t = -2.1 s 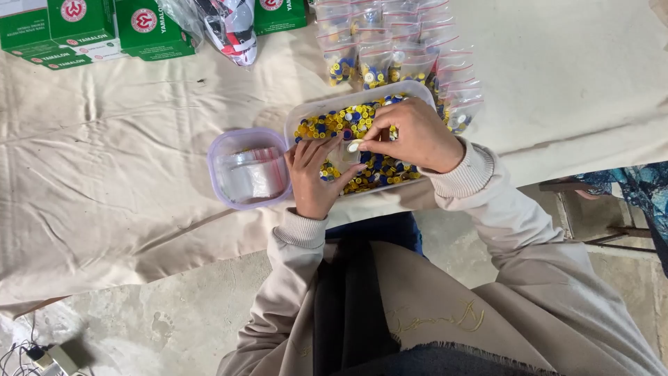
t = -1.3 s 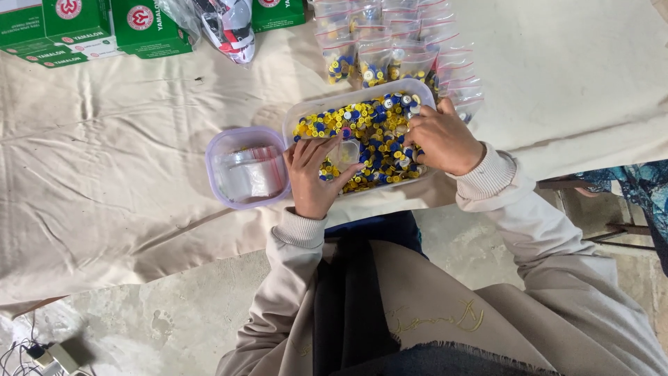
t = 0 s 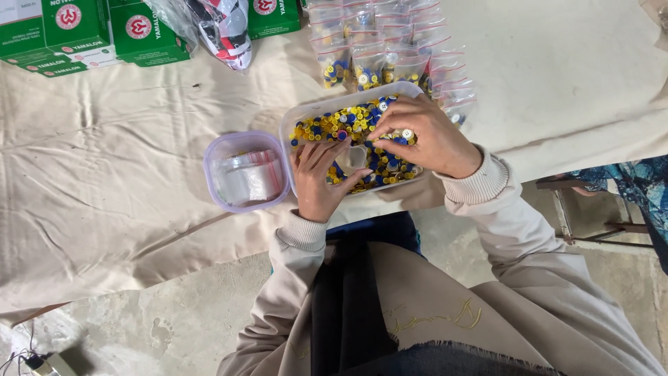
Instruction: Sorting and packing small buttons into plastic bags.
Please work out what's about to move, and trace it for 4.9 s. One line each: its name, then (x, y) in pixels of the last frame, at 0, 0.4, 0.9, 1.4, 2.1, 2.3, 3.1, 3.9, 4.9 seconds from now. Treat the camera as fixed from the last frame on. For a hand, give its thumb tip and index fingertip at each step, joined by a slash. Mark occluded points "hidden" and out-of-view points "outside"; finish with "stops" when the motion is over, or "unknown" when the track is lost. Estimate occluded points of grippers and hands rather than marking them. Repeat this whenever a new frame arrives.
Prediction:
white button: hidden hidden (384, 141) (362, 152) hidden hidden hidden hidden hidden
white button: hidden hidden hidden hidden hidden hidden (357, 147) (350, 164) hidden
right hand: (375, 143)/(371, 138) (399, 166)/(395, 162) (382, 149)/(380, 139) (361, 155)/(365, 148) (384, 108)/(390, 107) (382, 104)/(390, 109) (359, 147)/(356, 141) (399, 111)/(410, 111) (359, 146)/(357, 137)

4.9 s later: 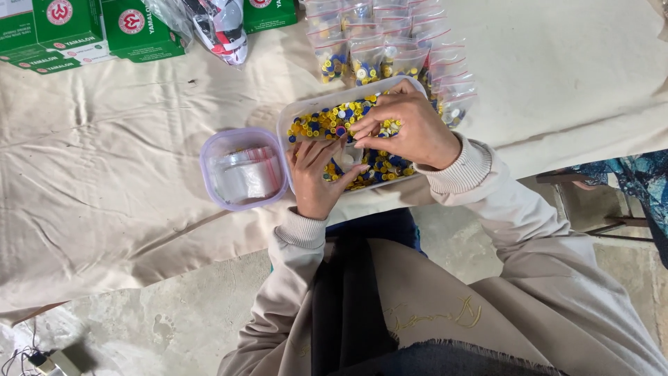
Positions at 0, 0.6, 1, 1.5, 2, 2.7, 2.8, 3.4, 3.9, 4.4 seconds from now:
cream button: hidden hidden (395, 126) (374, 140) (358, 152) (349, 158) stops
right hand: (356, 143)/(354, 134) (406, 133)/(401, 125) (401, 126)/(399, 121) (378, 142)/(375, 133) (360, 141)/(359, 148) (393, 109)/(389, 102) (398, 116)/(395, 109) (405, 134)/(403, 129) (403, 151)/(404, 145) (377, 144)/(377, 145)

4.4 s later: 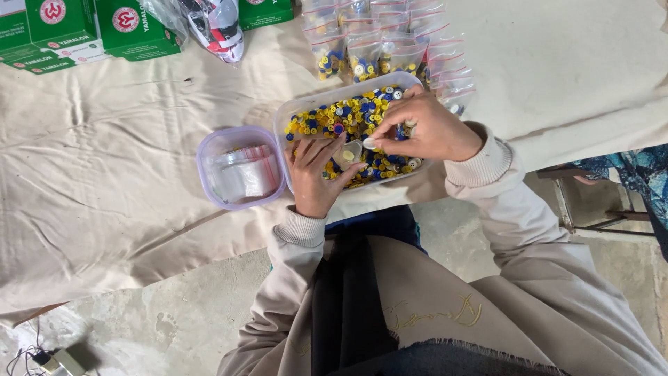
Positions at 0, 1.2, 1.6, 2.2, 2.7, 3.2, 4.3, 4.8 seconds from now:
small clear zip bag: (348, 155) (348, 126) (351, 126) (349, 138) (331, 59) (335, 64) stops
small clear zip bag: hidden hidden hidden hidden hidden hidden (320, 160) (340, 143)
white button: (369, 143) (337, 134) hidden hidden hidden hidden hidden hidden
left hand: (362, 160)/(344, 137) (357, 146)/(350, 139) (356, 131)/(357, 118) (354, 131)/(350, 142) (270, 135)/(276, 124) (236, 175)/(223, 150) (304, 165)/(301, 166) (336, 158)/(327, 158)
right hand: (375, 141)/(375, 142) (357, 128)/(358, 108) (357, 114)/(351, 109) (349, 132)/(344, 122) (324, 44)/(326, 43) (331, 48)/(336, 52) (340, 146)/(322, 103) (344, 166)/(355, 160)

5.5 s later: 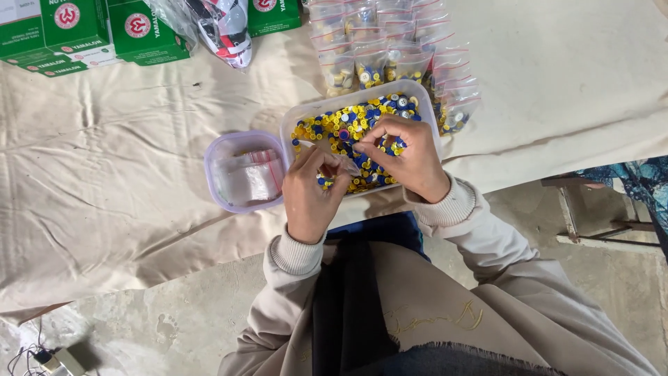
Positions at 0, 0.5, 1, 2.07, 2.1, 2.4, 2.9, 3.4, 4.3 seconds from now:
small clear zip bag: (342, 162) (341, 159) (340, 153) (365, 130) (365, 130) (362, 127) (355, 149) (358, 152) (360, 155)
cream button: hidden hidden hidden hidden hidden hidden hidden (408, 124) (369, 151)
left hand: (340, 167)/(338, 170) (338, 166)/(334, 170) (343, 161)/(341, 164) (369, 137)/(359, 116) (366, 134)/(361, 117) (366, 130)/(357, 111) (368, 155)/(348, 131) (372, 162)/(350, 135) (372, 158)/(356, 138)
right hand: (357, 144)/(359, 144) (354, 152)/(359, 153) (350, 149)/(345, 152) (362, 137)/(377, 128) (360, 138)/(376, 129) (363, 134)/(375, 127) (426, 127)/(420, 128) (408, 132)/(406, 125) (376, 151)/(372, 147)

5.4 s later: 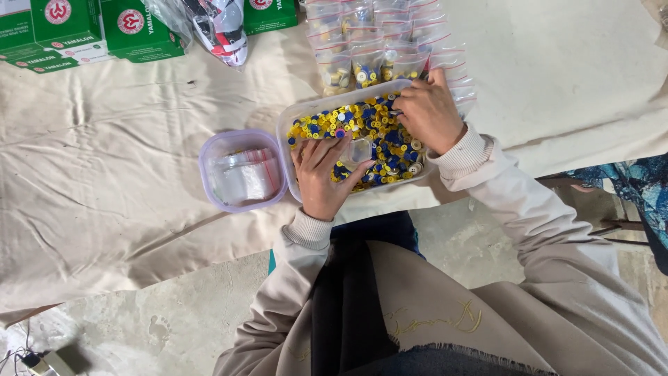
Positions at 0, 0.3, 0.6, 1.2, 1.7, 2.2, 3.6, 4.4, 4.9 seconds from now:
white and blue buttons: hidden (395, 116) (370, 151) (367, 144) (368, 141) hidden hidden hidden hidden
right hand: (396, 117)/(397, 109) (393, 120)/(392, 113) (372, 155)/(371, 148) (371, 145)/(368, 139) (368, 142)/(364, 138) (367, 133)/(367, 128) (423, 157)/(412, 152) (382, 150)/(380, 148) (364, 158)/(359, 151)

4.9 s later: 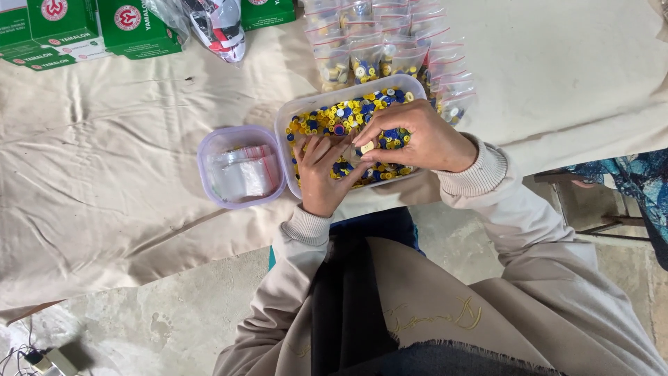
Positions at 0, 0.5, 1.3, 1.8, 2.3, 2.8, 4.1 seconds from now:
white button: hidden hidden (404, 143) (357, 157) (354, 156) (354, 157) hidden
right hand: (362, 155)/(357, 147) (400, 152)/(401, 153) (406, 146)/(406, 141) (368, 143)/(370, 140) (397, 127)/(395, 119) (414, 147)/(419, 145) (363, 139)/(363, 129)

